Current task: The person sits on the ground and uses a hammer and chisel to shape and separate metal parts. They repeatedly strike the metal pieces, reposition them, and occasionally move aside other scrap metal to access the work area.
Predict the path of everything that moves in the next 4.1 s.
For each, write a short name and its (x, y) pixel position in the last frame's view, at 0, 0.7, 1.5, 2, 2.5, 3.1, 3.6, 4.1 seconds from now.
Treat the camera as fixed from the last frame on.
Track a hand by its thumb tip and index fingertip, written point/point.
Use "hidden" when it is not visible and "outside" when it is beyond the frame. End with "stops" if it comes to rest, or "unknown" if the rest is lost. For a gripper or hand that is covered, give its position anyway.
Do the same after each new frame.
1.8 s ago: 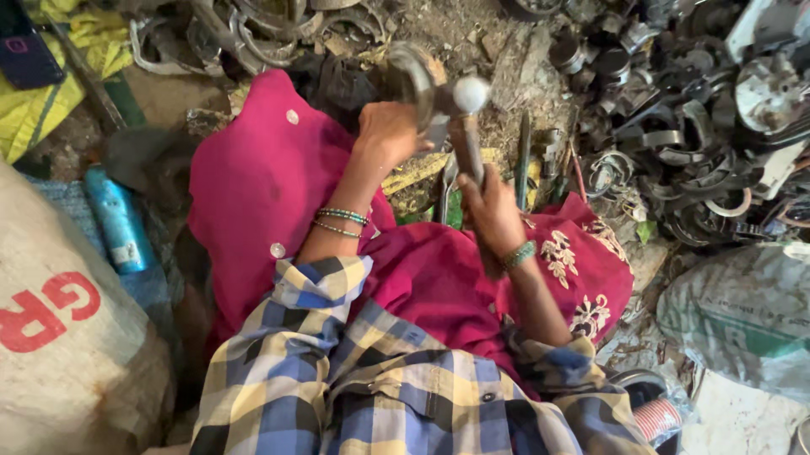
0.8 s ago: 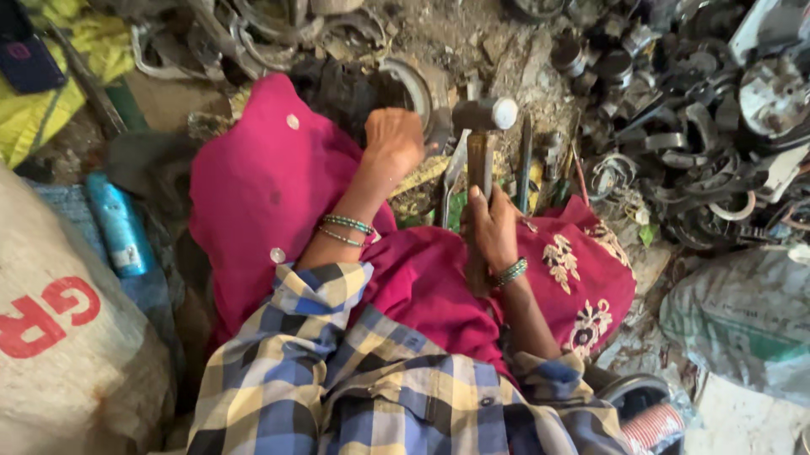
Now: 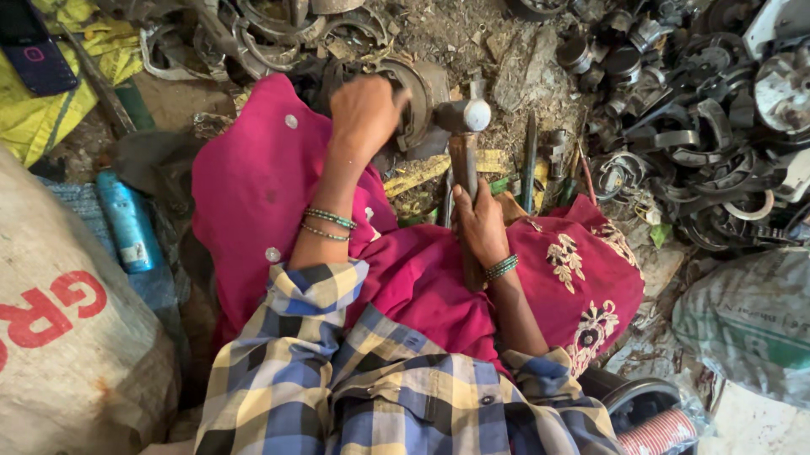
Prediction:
wooden-handled hammer: (463, 158) (459, 158) (462, 156) (460, 155) (460, 155) (562, 129) (516, 150) (473, 155)
curved metal brake shoe: (410, 96) (389, 99) (410, 64) (396, 88) (397, 89) (411, 91) stops
left hand: (413, 94)/(382, 104) (372, 72)/(372, 68) (411, 62)/(414, 41) (390, 51)/(364, 53) (381, 49)/(357, 76) (392, 38)/(370, 68) (395, 37)/(374, 65) (397, 40)/(378, 70)
right hand: (457, 187)/(465, 194) (453, 185)/(460, 188) (456, 183)/(466, 184) (454, 182)/(460, 186) (452, 184)/(458, 181) (523, 189)/(513, 182) (507, 185)/(499, 189) (481, 184)/(482, 183)

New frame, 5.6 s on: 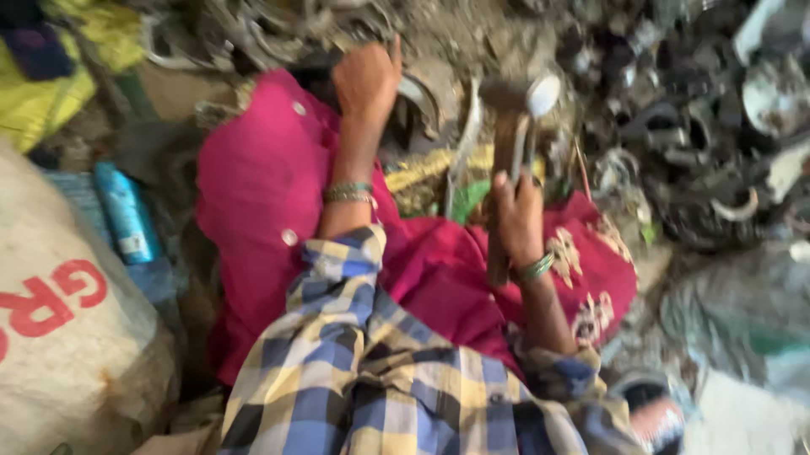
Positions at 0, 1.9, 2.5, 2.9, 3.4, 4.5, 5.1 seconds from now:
wooden-handled hammer: (510, 142) (504, 143) (679, 160) (583, 116) (489, 133) (657, 142) (617, 126)
curved metal brake shoe: (414, 94) (420, 102) (418, 107) (423, 106) (412, 113) (417, 101) (413, 97)
left hand: (399, 38)/(380, 67) (402, 48)/(384, 78) (404, 53)/(386, 80) (409, 49)/(388, 75) (415, 52)/(394, 74) (398, 40)/(380, 72) (396, 39)/(377, 71)
right hand: (501, 176)/(499, 181) (502, 165)/(497, 162) (594, 168)/(586, 149) (556, 169)/(543, 164) (486, 161)/(482, 166) (587, 199)/(569, 184) (576, 184)/(561, 174)

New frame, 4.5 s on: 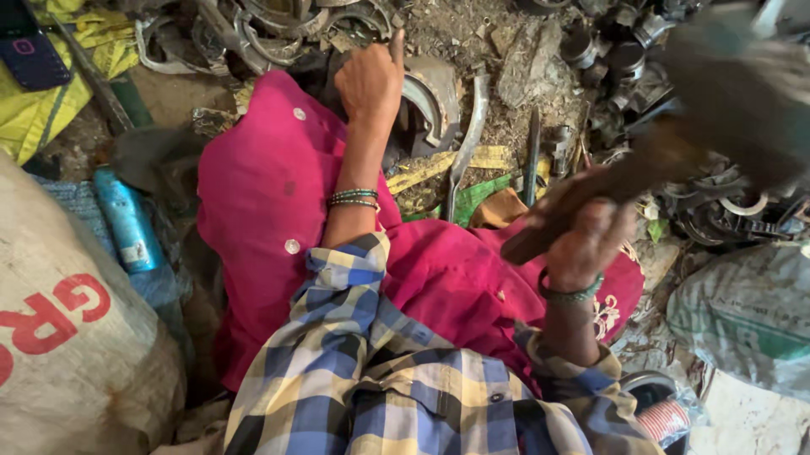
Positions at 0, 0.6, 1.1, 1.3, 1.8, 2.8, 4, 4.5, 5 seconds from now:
wooden-handled hammer: (671, 145) (632, 127) (494, 154) (497, 186) (499, 190) (511, 185) (577, 196) stops
curved metal brake shoe: (420, 97) (416, 93) (417, 88) (418, 87) (416, 65) (401, 74) (351, 14) (360, 18) (366, 31)
long curved metal bar: (472, 136) (472, 136) (472, 136) (472, 136) (472, 136) (472, 136) (472, 136) (483, 128) (556, 134)
left hand: (401, 34)/(382, 67) (398, 33)/(379, 67) (396, 28)/(378, 65) (401, 30)/(379, 65) (414, 31)/(396, 54) (421, 102)/(412, 58) (346, 14)/(339, 13) (356, 24)/(346, 17) (378, 31)/(368, 30)
right hand: (595, 202)/(577, 185) (585, 184)/(568, 174) (486, 182)/(480, 194) (500, 192)/(484, 207) (494, 175)/(475, 191) (467, 176)/(467, 175) (480, 172)/(502, 159) (448, 183)/(466, 174) (509, 167)/(540, 154)

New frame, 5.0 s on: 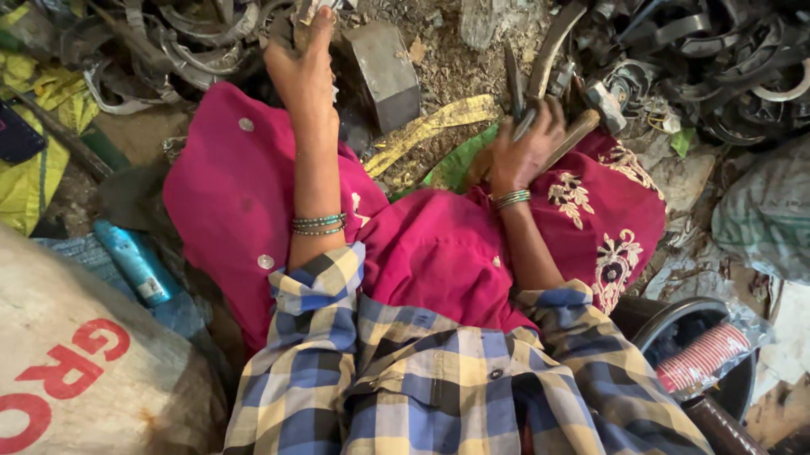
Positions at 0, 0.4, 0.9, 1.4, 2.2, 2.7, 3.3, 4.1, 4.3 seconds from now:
curved metal brake shoe: (313, 15) (312, 14) (328, 16) (344, 10) (397, 37) (411, 50) (404, 49) (412, 51) (422, 55)
hexagonal iron weight: (383, 75) (370, 64) (400, 60) (428, 35) (420, 50) (407, 48) stops
long curved metal bar: (542, 70) (540, 85) (540, 85) (540, 85) (540, 85) (532, 86) (530, 88) (458, 68) (590, 40)
left hand: (324, 12)/(315, 13) (316, 16)/(309, 18) (333, 22)/(325, 22) (350, 19)/(336, 12) (410, 45)/(387, 23) (407, 68)/(401, 30) (390, 68)/(388, 33) (397, 69)/(398, 36) (405, 74)/(406, 43)
right hand: (504, 118)/(534, 95) (357, 89)/(375, 35) (412, 30)/outside (389, 41)/(414, 19) (385, 113)/(393, 60) (506, 133)/(532, 114) (504, 120)/(510, 112) (460, 148)/(460, 146) (512, 137)/(509, 129)

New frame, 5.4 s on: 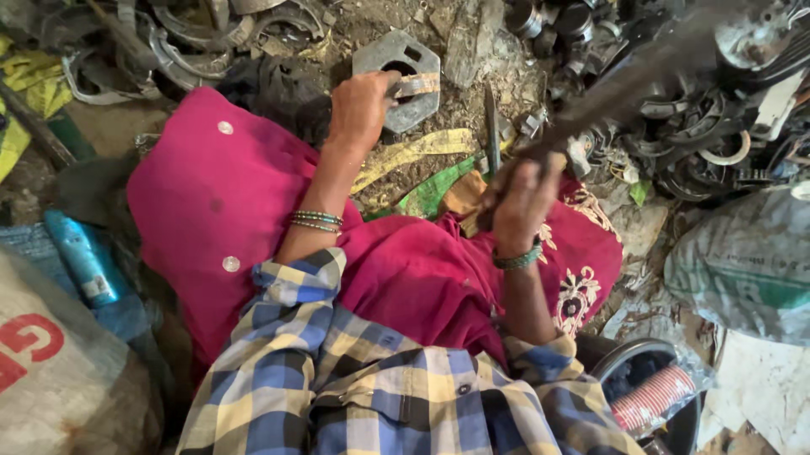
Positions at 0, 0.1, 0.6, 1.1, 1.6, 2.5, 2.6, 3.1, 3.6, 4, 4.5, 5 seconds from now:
curved metal brake shoe: (414, 85) (414, 93) (418, 90) (418, 86) (416, 83) (419, 83) (414, 81) (408, 95) (390, 97) (384, 94) stops
long curved metal bar: (614, 91) (656, 159) (660, 133) (629, 109) (542, 103) (458, 104) (451, 105) (434, 112) (417, 119) (414, 115) stops
left hand: (391, 103)/(397, 79) (393, 103)/(401, 81) (395, 99)/(405, 82) (398, 100)/(400, 80) (394, 93)/(400, 78) (397, 97)/(398, 84) (392, 90)/(398, 80) (386, 106)/(392, 92) (374, 112)/(372, 87) (362, 114)/(360, 89) stops
right hand: (521, 171)/(513, 165) (527, 175)/(517, 165) (538, 171)/(525, 166) (535, 167)/(518, 169) (500, 166)/(490, 168) (467, 166)/(467, 166) (447, 173)/(452, 176) (444, 184)/(450, 175) (414, 184)/(428, 185) (406, 180)/(423, 179) (406, 179)/(421, 175) (408, 178)/(422, 170)

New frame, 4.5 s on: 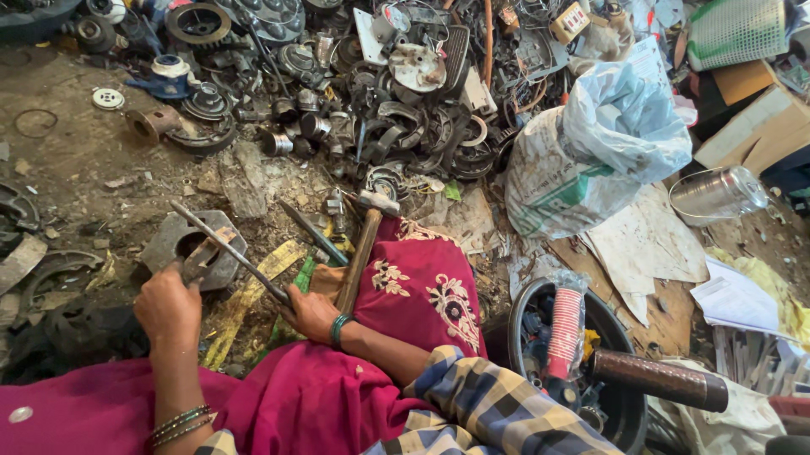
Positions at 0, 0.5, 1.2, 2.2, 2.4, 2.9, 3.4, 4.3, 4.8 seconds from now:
curved metal brake shoe: (206, 254) (205, 251) (208, 247) (218, 228) (224, 233) (220, 234) (216, 233) (228, 239) (231, 240)
long curved metal bar: (234, 255) (234, 253) (238, 251) (284, 185) (402, 139) (351, 143) (304, 171) (321, 169) (425, 171)
left hand: (197, 281)/(178, 266) (197, 278)/(181, 268) (200, 272)/(183, 259) (190, 249)/(196, 248) (196, 252)/(201, 249) (190, 253)/(195, 250) (183, 251)/(187, 249) (195, 251)/(198, 251) (199, 254)/(205, 252)
right hand: (276, 306)/(289, 293) (278, 304)/(286, 288) (276, 300)/(284, 285) (309, 252)/(314, 252) (338, 223)/(333, 224) (327, 224)/(325, 225) (319, 238)/(317, 240) (315, 240)/(315, 240) (345, 231)/(337, 232)

